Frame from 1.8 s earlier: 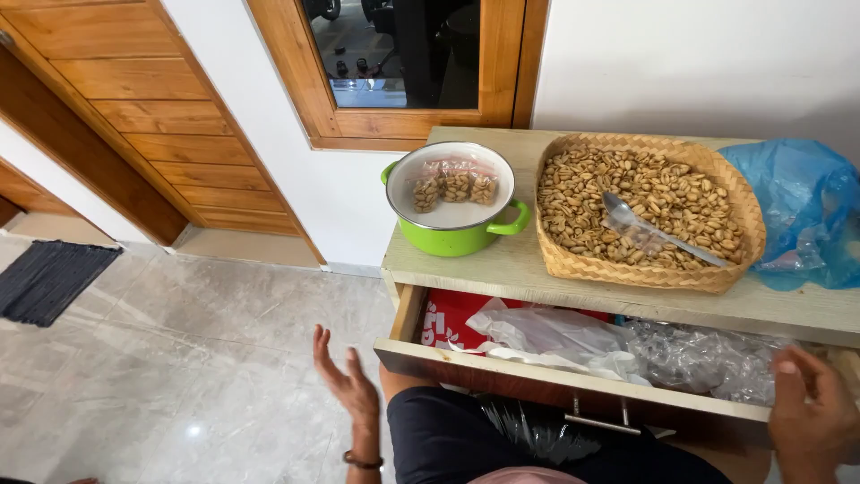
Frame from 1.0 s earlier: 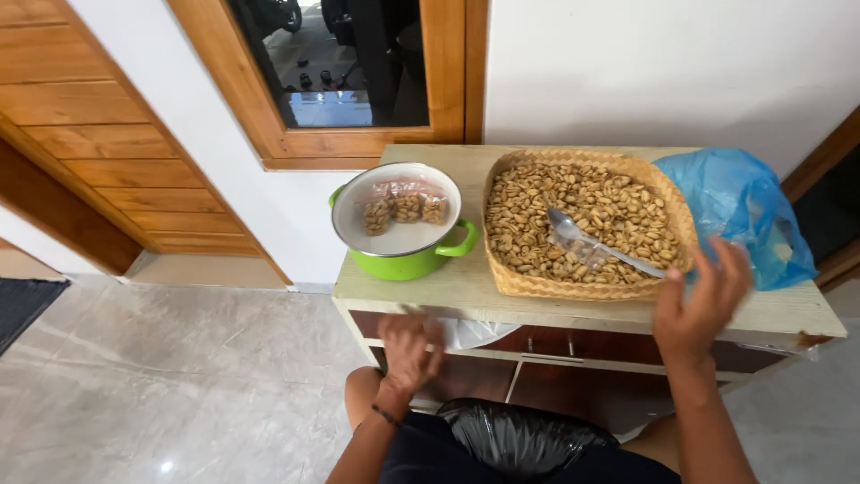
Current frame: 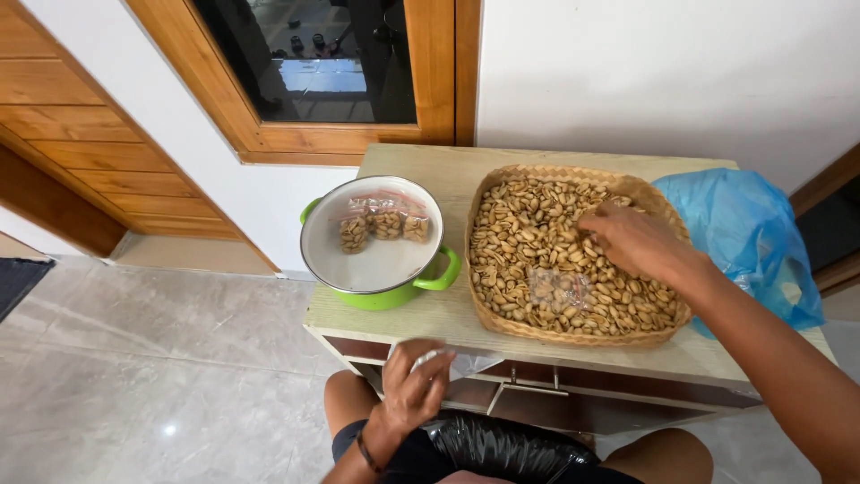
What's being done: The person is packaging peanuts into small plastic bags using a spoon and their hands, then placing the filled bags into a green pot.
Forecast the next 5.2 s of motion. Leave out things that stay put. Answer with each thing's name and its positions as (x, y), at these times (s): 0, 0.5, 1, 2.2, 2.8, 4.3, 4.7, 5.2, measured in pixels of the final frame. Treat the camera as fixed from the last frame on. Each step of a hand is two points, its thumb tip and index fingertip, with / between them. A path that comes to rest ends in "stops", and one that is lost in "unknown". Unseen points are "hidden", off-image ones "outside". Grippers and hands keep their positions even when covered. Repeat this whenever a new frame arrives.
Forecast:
metal spoon: (575, 235) (584, 232) (606, 241) hidden hidden hidden hidden hidden
small clear zip bag for peanuts: (558, 289) (572, 285) (569, 212) (562, 215) (566, 218) (561, 219) stops
left hand: (445, 360)/(454, 353) (557, 287)/(563, 278) (560, 216)/(556, 202) (560, 204)/(557, 215) (565, 215)/(561, 217) (551, 214)/(549, 224) (550, 211)/(551, 220) (564, 240)/(568, 203)
right hand: (603, 238)/(576, 233) (608, 238)/(600, 233) (579, 204)/(573, 204) (562, 213)/(560, 208) (566, 212)/(563, 211) (572, 215)/(569, 215) (574, 217)/(564, 217) (577, 213)/(557, 219)

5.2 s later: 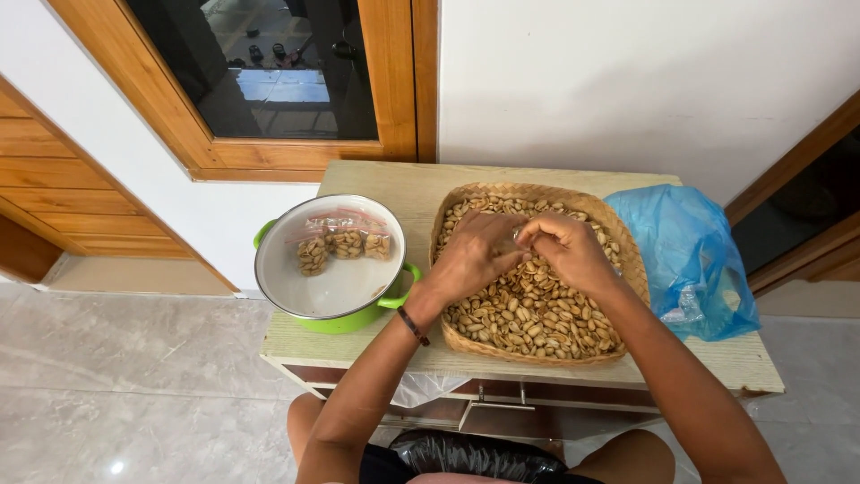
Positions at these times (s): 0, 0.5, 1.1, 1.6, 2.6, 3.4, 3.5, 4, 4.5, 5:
metal spoon: hidden hidden (556, 243) (623, 248) (595, 217) (549, 205) (566, 200) (546, 236) (588, 211) (566, 203)
small clear zip bag for peanuts: (517, 237) (514, 232) (506, 223) (504, 227) (509, 235) (505, 231) (504, 232) (501, 230) stops
left hand: (526, 258)/(528, 221) (522, 250)/(519, 208) (517, 244)/(508, 196) (516, 247)/(505, 196) (515, 256)/(508, 199) (514, 254)/(508, 195) (514, 251)/(507, 193) (512, 248)/(500, 189) stops
right hand: (537, 230)/(518, 236) (540, 228)/(525, 213) (587, 250)/(578, 253) (683, 223)/(667, 233) (653, 193)/(634, 203) (613, 183)/(600, 185) (637, 179)/(623, 184) (581, 211)/(569, 220) (644, 186)/(629, 195) (630, 193)/(617, 194)

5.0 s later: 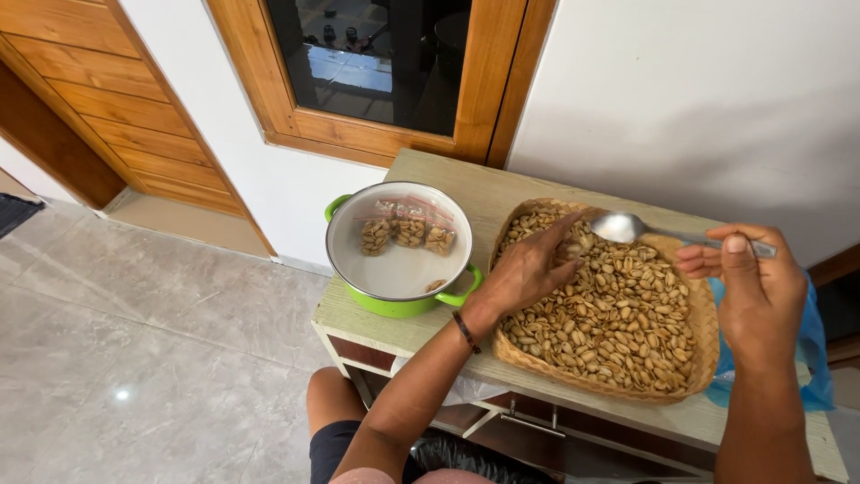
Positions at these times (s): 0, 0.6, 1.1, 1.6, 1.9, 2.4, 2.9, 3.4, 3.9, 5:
metal spoon: (665, 234) (611, 294) stops
small clear zip bag for peanuts: (574, 245) (574, 252) (576, 255) (581, 271) (573, 275) (583, 275) (582, 270) (580, 271) (585, 265) (588, 251)
left hand: (579, 268)/(579, 212) (579, 269)/(588, 221) (579, 271)/(588, 227) (570, 253)/(580, 224) (571, 246)/(582, 226) (583, 253)/(584, 219) (582, 258)/(588, 248) (583, 258)/(588, 249) (582, 255)/(588, 248) (586, 281)/(597, 233)
right hand: (729, 237)/(709, 236) (630, 275)/(626, 246) (586, 263)/(584, 257) (606, 252)/(599, 251) (595, 263)/(593, 250) (603, 259)/(596, 266) (595, 261)/(589, 262) (591, 264)/(588, 262) (597, 263)/(594, 259) (599, 263)/(600, 256)

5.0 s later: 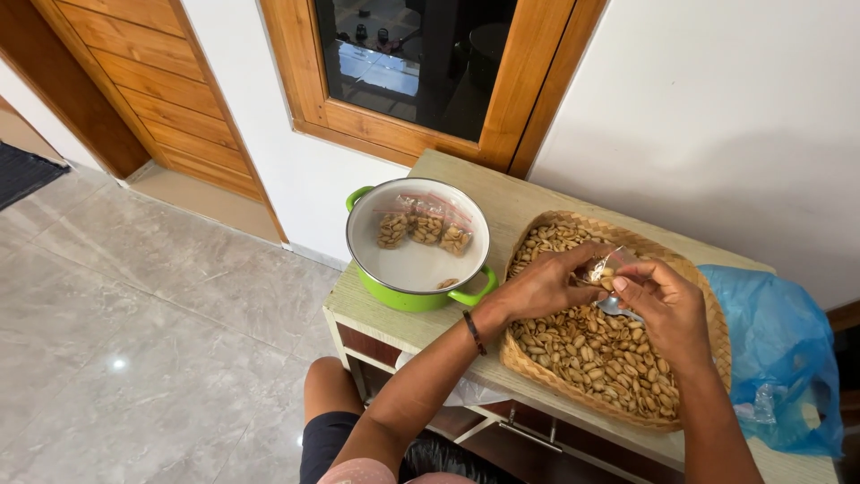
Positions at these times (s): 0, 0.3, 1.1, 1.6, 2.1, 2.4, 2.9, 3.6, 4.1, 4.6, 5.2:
small clear zip bag for peanuts: (606, 270) (613, 269) (611, 278) (597, 290) (452, 233) (414, 224) (413, 218) (398, 209) (402, 209) (404, 209) (449, 231)
left hand: (602, 300)/(617, 253) (605, 290)/(619, 250) (596, 285)/(608, 255) (592, 288)/(590, 283) (467, 207)/(466, 207) (411, 208)/(416, 209) (404, 217)/(412, 216) (378, 198)/(390, 195) (388, 196)/(390, 206) (380, 200)/(394, 196) (456, 218)/(448, 211)
right hand: (616, 283)/(618, 277) (624, 277)/(626, 270) (628, 272)/(631, 268) (610, 278)/(605, 281) (579, 300)/(574, 283) (573, 310)/(568, 287) stops

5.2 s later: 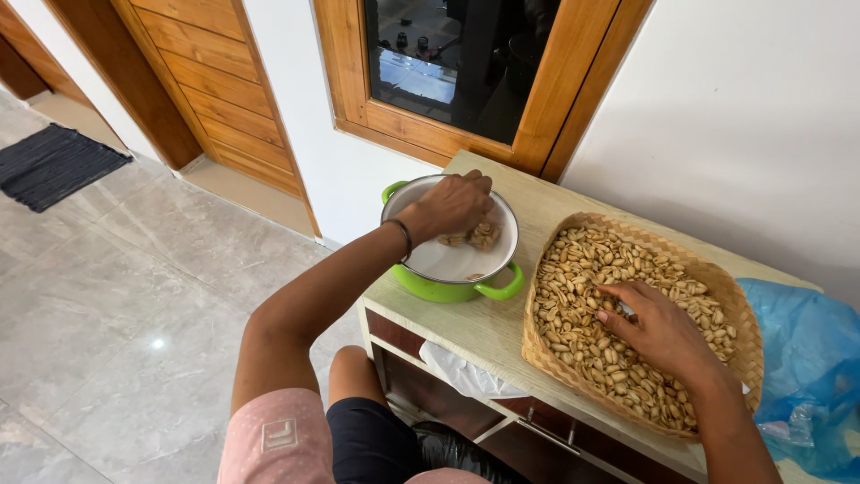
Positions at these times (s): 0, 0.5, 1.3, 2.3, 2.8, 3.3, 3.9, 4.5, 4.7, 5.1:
small clear zip bag for peanuts: (481, 229) (479, 227) (446, 204) (439, 201) (435, 201) (430, 208) (425, 225) (432, 224) stops
left hand: (488, 216)/(480, 209) (498, 216)/(470, 207) (428, 195)/(437, 187) (427, 187)/(432, 187) (426, 190)/(419, 197) (423, 194)/(420, 198) stops
right hand: (600, 312)/(598, 289) (601, 312)/(599, 288) (600, 312)/(598, 289) (599, 314)/(598, 289) (599, 314)/(598, 290) (553, 249)/(544, 228) (434, 216)/(446, 222) (448, 211)/(450, 205) (449, 215)/(451, 207) (426, 255)/(421, 252)

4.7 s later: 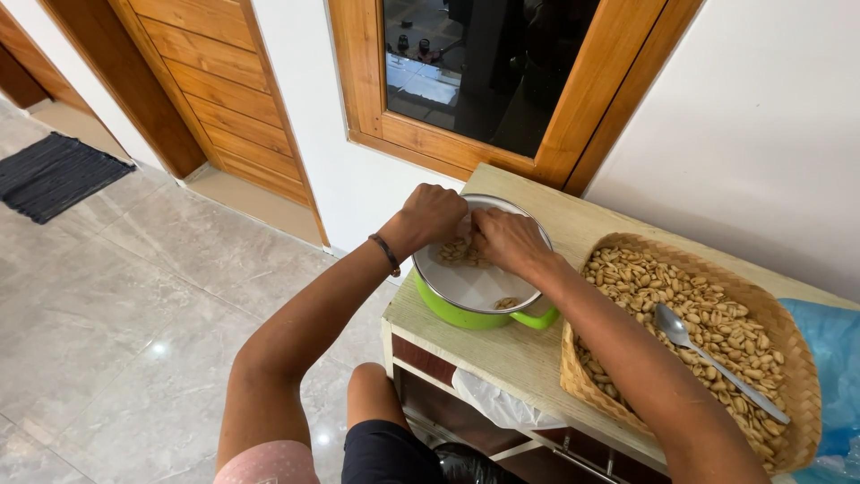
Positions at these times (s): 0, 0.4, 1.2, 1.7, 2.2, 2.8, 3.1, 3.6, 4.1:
small clear zip bag for peanuts: (457, 245) (456, 238) (458, 240) (485, 249) (455, 240) stops
blue plastic bag: (832, 374) (832, 374) (832, 374) (832, 374) (832, 374) (832, 374) (855, 392) outside (859, 396)
left hand: (449, 225)/(446, 222) (447, 221)/(444, 221) (449, 228)/(463, 205) (487, 240)/(487, 240) (472, 236)/(473, 237) (516, 429)/(531, 409) (532, 460)/(543, 444) outside/(547, 471) (538, 482)/(549, 466)
right hand: (478, 237)/(478, 228) (457, 282)/(450, 277) (487, 282)/(474, 279) (633, 252)/(614, 231) outside outside (849, 459)/(859, 447) (826, 447)/(833, 427) outside

